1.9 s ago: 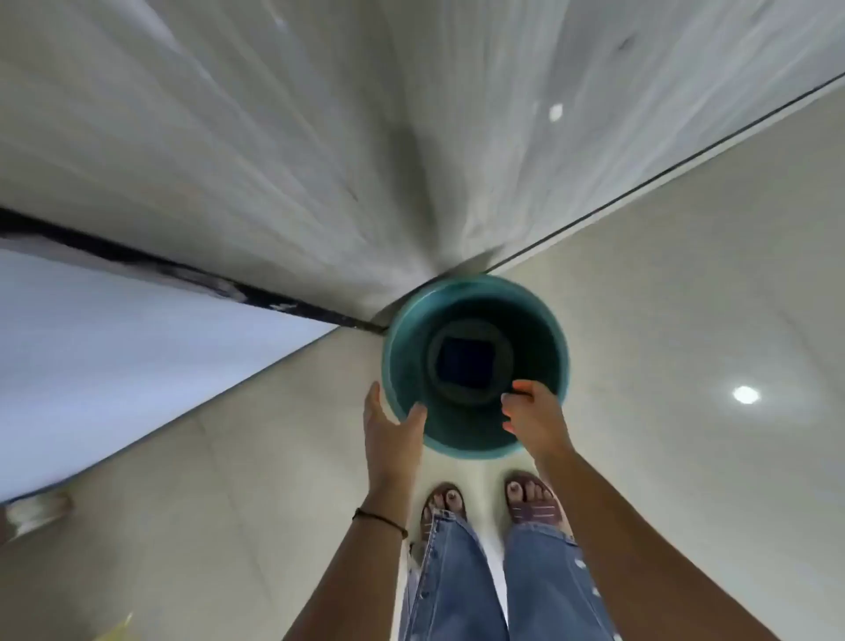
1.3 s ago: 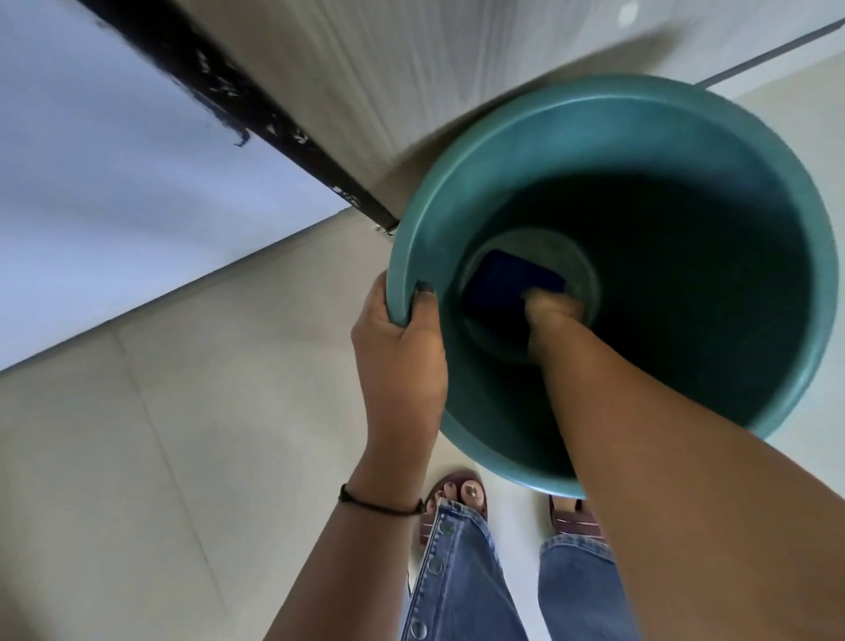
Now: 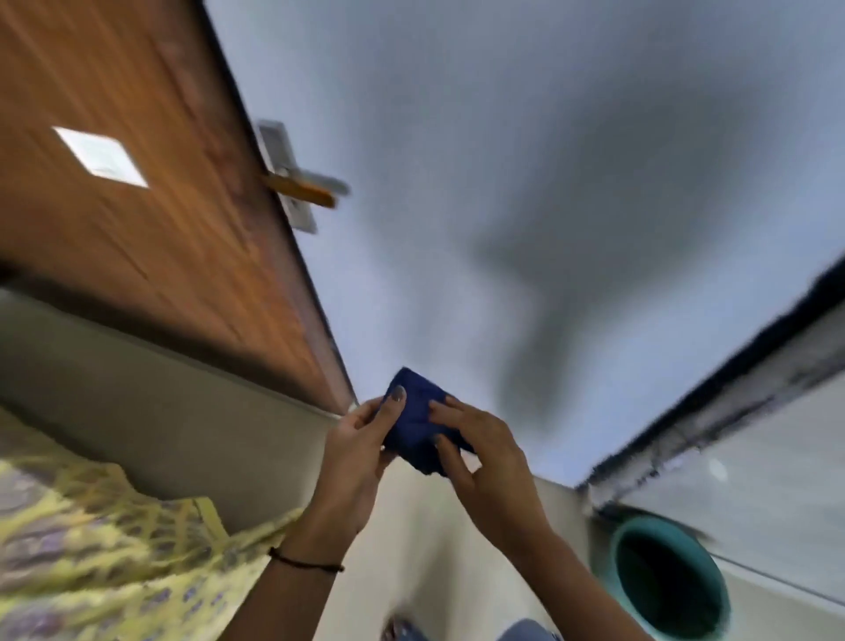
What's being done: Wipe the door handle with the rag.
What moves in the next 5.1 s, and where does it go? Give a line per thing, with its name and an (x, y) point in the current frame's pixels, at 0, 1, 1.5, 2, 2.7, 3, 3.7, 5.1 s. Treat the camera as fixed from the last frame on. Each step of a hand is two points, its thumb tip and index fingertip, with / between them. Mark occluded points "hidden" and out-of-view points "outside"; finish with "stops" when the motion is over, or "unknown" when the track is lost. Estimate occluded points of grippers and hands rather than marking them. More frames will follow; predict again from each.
dark blue rag: (422, 420) (318, 178) (282, 184) (291, 200) (296, 208) (311, 216) (322, 221) (274, 209)
left hand: (402, 393)/(413, 397) (217, 141)/(207, 110) (210, 129)/(175, 76) (216, 135)/(171, 76) (218, 137)/(173, 79) (218, 137)/(176, 82) stops
right hand: (439, 440)/(430, 400) (297, 160)/(296, 159) (249, 170)/(265, 160) (277, 190)/(280, 165) (276, 182)/(296, 176) (296, 191)/(312, 183) (313, 199)/(319, 185) (273, 196)/(267, 189)

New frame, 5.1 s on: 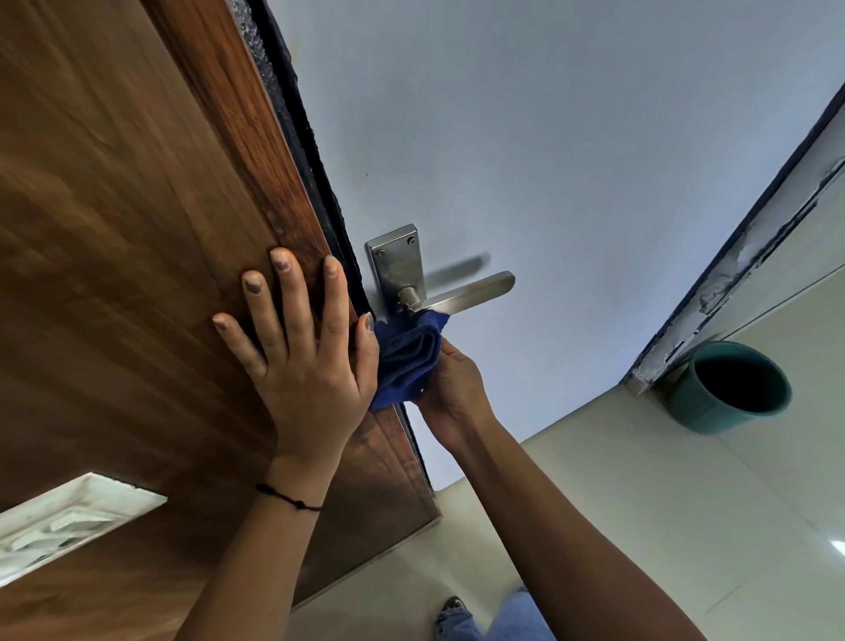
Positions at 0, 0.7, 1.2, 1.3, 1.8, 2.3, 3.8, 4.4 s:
dark blue rag: (405, 355) (504, 286) (503, 277) (474, 284) (491, 309) (497, 310) (429, 303) (427, 326)
right hand: (421, 336)/(407, 334) (483, 302)/(488, 270) (500, 295)/(486, 267) (462, 312)/(451, 281) (488, 310)/(491, 278) (515, 302)/(525, 267) (388, 345)/(387, 344) (420, 396)/(413, 391)

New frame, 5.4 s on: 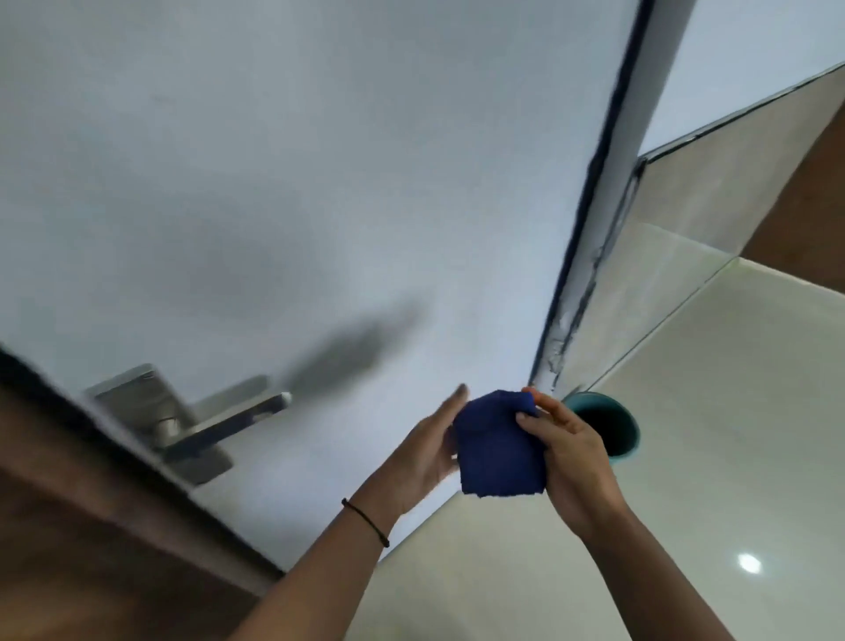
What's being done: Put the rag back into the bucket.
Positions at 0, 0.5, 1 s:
dark blue rag: (499, 444) (683, 424) (641, 394)
left hand: (475, 389)/(497, 404) (678, 399)/(679, 397) (629, 384)/(629, 390)
right hand: (519, 420)/(516, 398) (702, 411)/(689, 410) (650, 399)/(652, 402)

